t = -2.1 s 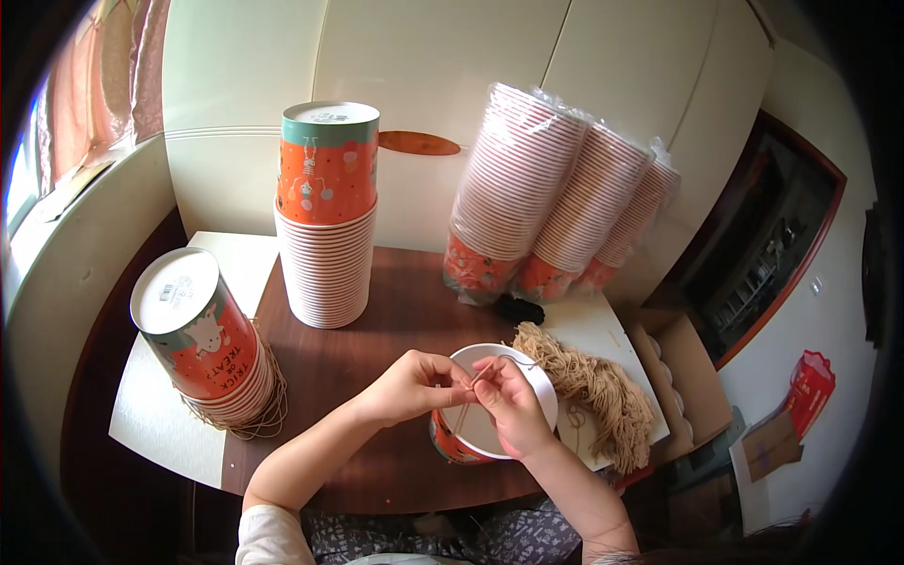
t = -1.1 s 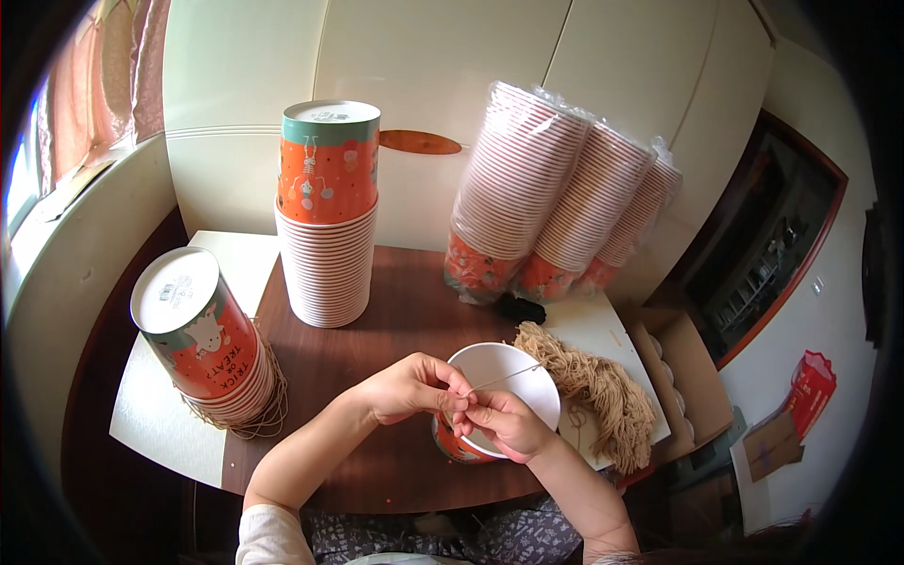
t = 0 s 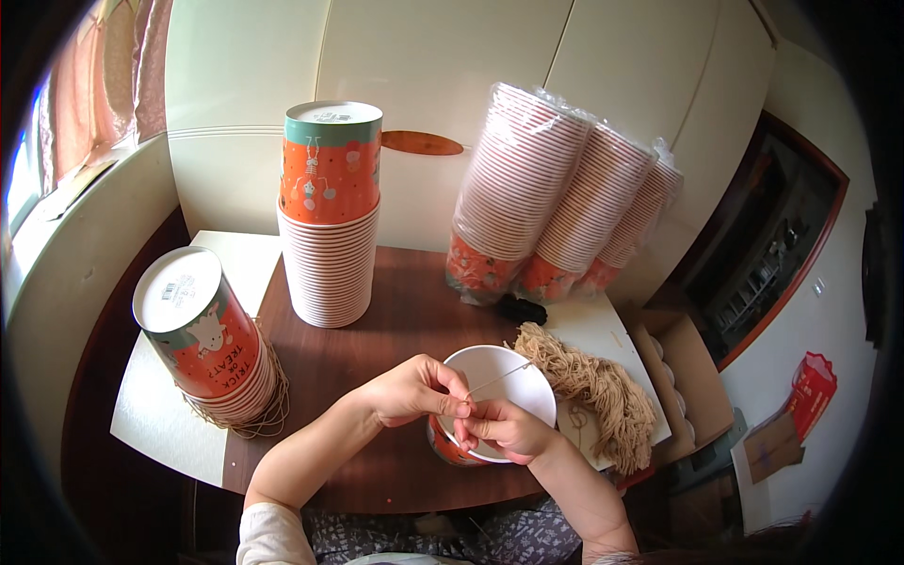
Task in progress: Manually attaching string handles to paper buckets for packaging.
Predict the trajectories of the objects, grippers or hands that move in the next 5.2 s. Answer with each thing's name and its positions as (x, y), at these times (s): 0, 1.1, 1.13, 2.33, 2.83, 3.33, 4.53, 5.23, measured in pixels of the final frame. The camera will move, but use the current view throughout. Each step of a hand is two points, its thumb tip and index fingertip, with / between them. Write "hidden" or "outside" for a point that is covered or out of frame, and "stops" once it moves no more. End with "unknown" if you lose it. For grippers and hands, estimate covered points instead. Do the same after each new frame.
orange paper bucket: (489, 404) (489, 412) (489, 412) (476, 396) (481, 393) (481, 393) (491, 387) (490, 385)
tan string handle: (473, 394) (476, 387) (477, 387) (496, 372) (499, 382) (475, 385) (450, 388) (460, 387)
left hand: (463, 413)/(468, 407) (475, 405)/(470, 404) (476, 403)/(470, 403) (452, 394)/(450, 386) (440, 400)/(442, 392) (438, 386)/(438, 378) (435, 395)/(436, 391) (436, 402)/(446, 383)
right hand: (464, 420)/(461, 434) (491, 384)/(481, 380) (491, 383)/(482, 381) (553, 350)/(545, 352) (580, 349)/(573, 349) (503, 380)/(496, 365) (456, 393)/(460, 393) (455, 396)/(457, 387)

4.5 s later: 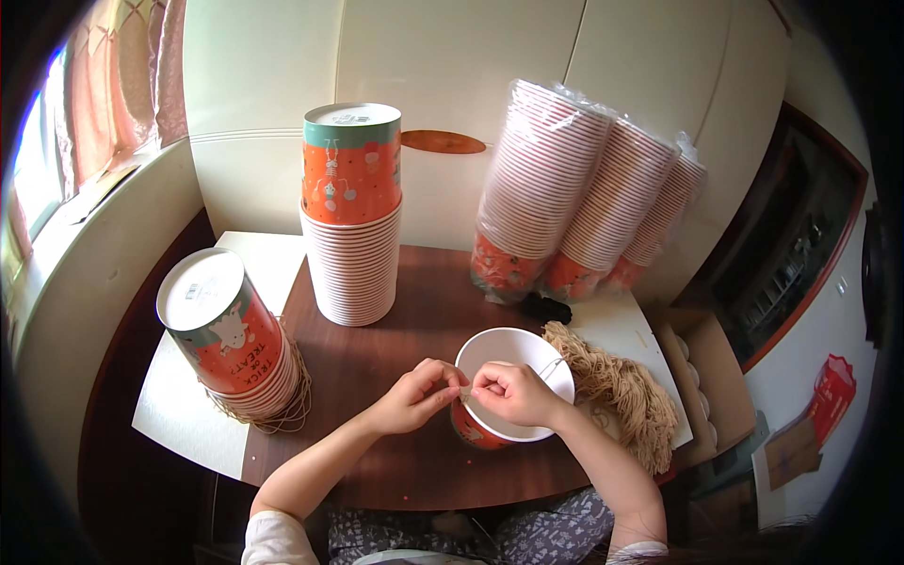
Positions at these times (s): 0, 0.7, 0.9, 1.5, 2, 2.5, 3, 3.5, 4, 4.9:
tan string handle: (469, 387) (479, 386) (475, 395) (476, 395) (476, 406) (483, 422) (488, 416) (482, 416) (482, 418) (497, 397)
left hand: (454, 393)/(455, 389) (455, 401)/(465, 381) (457, 401)/(460, 375) (466, 409)/(469, 389) (467, 410)/(465, 390) (479, 430)/(476, 417) (475, 432)/(475, 415) (473, 419)/(470, 413) (466, 415)/(464, 409) (469, 401)/(469, 408)
right hand: (474, 392)/(479, 392) (474, 395)/(476, 386) (466, 407)/(475, 390) (481, 399)/(485, 392) (482, 412)/(487, 402) (485, 425)/(487, 414) (499, 414)/(487, 399) (492, 416)/(489, 413) (500, 418)/(501, 419) (471, 424)/(485, 423)

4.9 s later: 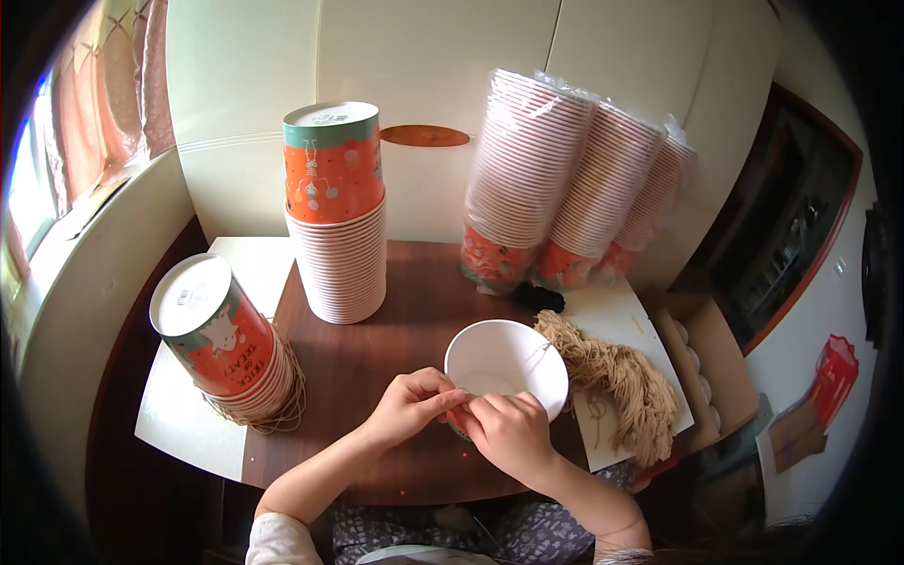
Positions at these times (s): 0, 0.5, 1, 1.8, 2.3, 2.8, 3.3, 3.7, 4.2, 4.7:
orange paper bucket: (506, 377) (503, 374) (505, 367) (502, 365) (501, 366) (496, 363) (492, 358) (489, 357) (486, 367) (445, 328)
tan string handle: (487, 388) (484, 381) (492, 380) (488, 370) (487, 369) (487, 364) (495, 350) (495, 341) (519, 395) (482, 412)
left hand: (459, 394)/(460, 401) (447, 400)/(453, 406) (442, 392)/(452, 397) (434, 380)/(443, 394) (434, 380)/(442, 392) (462, 383)/(460, 382) (461, 376)/(460, 379) (457, 360)/(461, 369) (447, 347)/(424, 344) (366, 312)/(349, 328)
right hand: (463, 417)/(477, 416) (473, 412)/(477, 412) (471, 402)/(474, 403) (470, 401)/(474, 406) (468, 400)/(474, 408) (465, 400)/(470, 396) (459, 386)/(462, 382) (457, 388)/(458, 382) (543, 405)/(548, 333) (553, 390)/(544, 392)

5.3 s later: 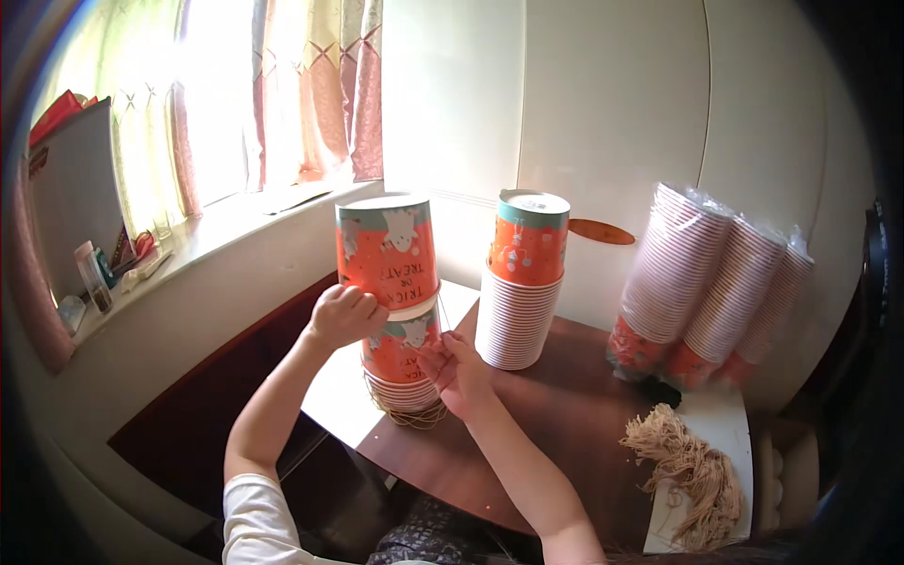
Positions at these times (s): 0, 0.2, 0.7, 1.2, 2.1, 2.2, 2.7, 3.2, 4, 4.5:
orange paper bucket: (387, 257) (394, 274) (401, 320) stops
orange paper bucket: (530, 237) (530, 237) (530, 237) (532, 238) (604, 188) (610, 244) (591, 406) (564, 460) (562, 466) (568, 457)
tan string handle: (435, 332) (441, 344) (436, 411) hidden hidden hidden hidden hidden hidden hidden
left hand: (370, 309)/(365, 317) (371, 316)/(365, 323) (382, 364)/(375, 368) (521, 238)/(525, 217) (538, 158)/(542, 156) (543, 199)/(547, 200) (561, 402)/(572, 404) (528, 433)/(528, 434) (563, 418)/(580, 410) (563, 409)/(577, 401)
right hand: (447, 338)/(446, 338) (457, 350)/(453, 352) (455, 410)/(453, 405) (543, 499)/(537, 489) (603, 473)/(609, 451) (622, 463)/(633, 442) (624, 461)/(653, 428) (657, 449)/(656, 443) (673, 478)/(672, 476) (665, 497)/(669, 498)

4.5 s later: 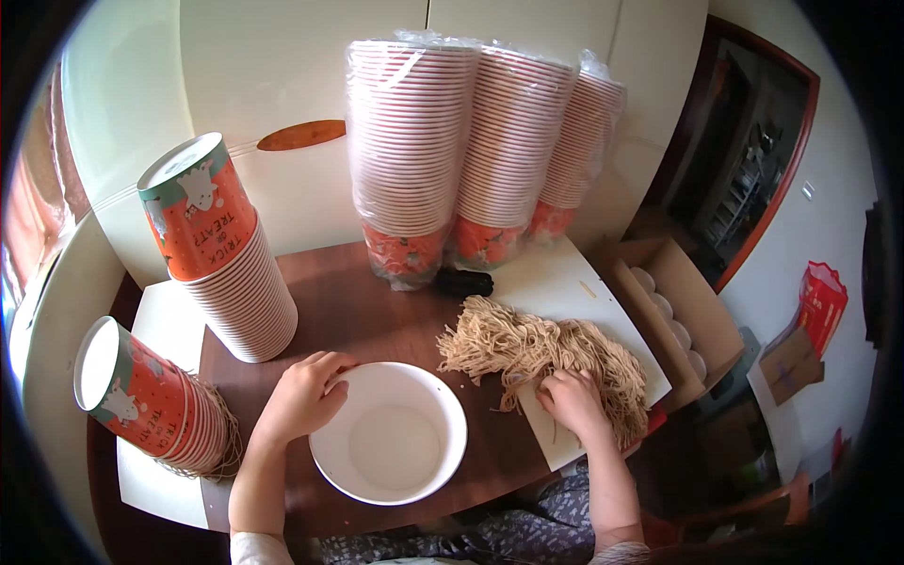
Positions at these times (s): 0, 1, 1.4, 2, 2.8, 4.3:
orange paper bucket: (387, 432) (393, 437) (393, 437) (393, 437) (393, 437) outside
tan string handle: (544, 384) (529, 341) (374, 398) (476, 535) (522, 470) (553, 487)
left hand: (341, 385)/(352, 366) (346, 388)/(352, 365) (379, 434)/(387, 426) (459, 545)/(448, 536) (329, 459)/(314, 433) outside/(490, 557)
right hand: (543, 394)/(548, 392) (541, 342)/(531, 326) (402, 381)/(401, 373) (477, 542)/(478, 524) (540, 470)/(537, 466) outside

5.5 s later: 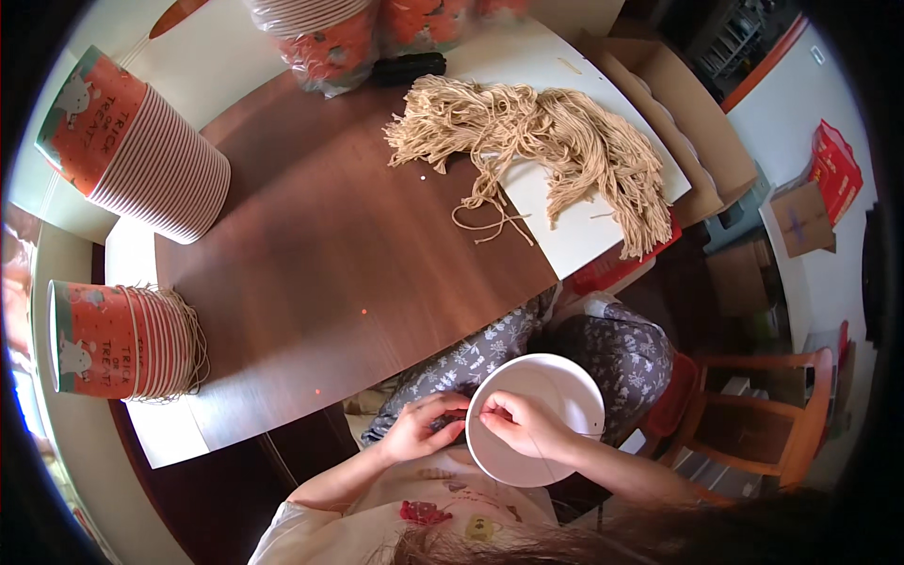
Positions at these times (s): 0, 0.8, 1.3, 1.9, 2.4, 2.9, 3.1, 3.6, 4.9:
tan string handle: (540, 452) (544, 447) (542, 447) (546, 450) (534, 441) (532, 436) (539, 436) (482, 391) (454, 343)
left hand: (460, 425)/(468, 404) (463, 428)/(468, 408) (462, 427)/(466, 409) (461, 426)/(465, 412) (454, 419)/(457, 412) (453, 412)/(455, 410) (463, 408)/(471, 397) (468, 407)/(477, 403) (463, 397)/(473, 399)
right hand: (481, 418)/(484, 418) (481, 414)/(482, 417) (478, 408)/(478, 412) (474, 415)/(477, 417) (485, 427)/(488, 417) (483, 427)/(486, 408) (473, 419)/(474, 406) (476, 382)/(477, 380) (471, 416)/(481, 398)

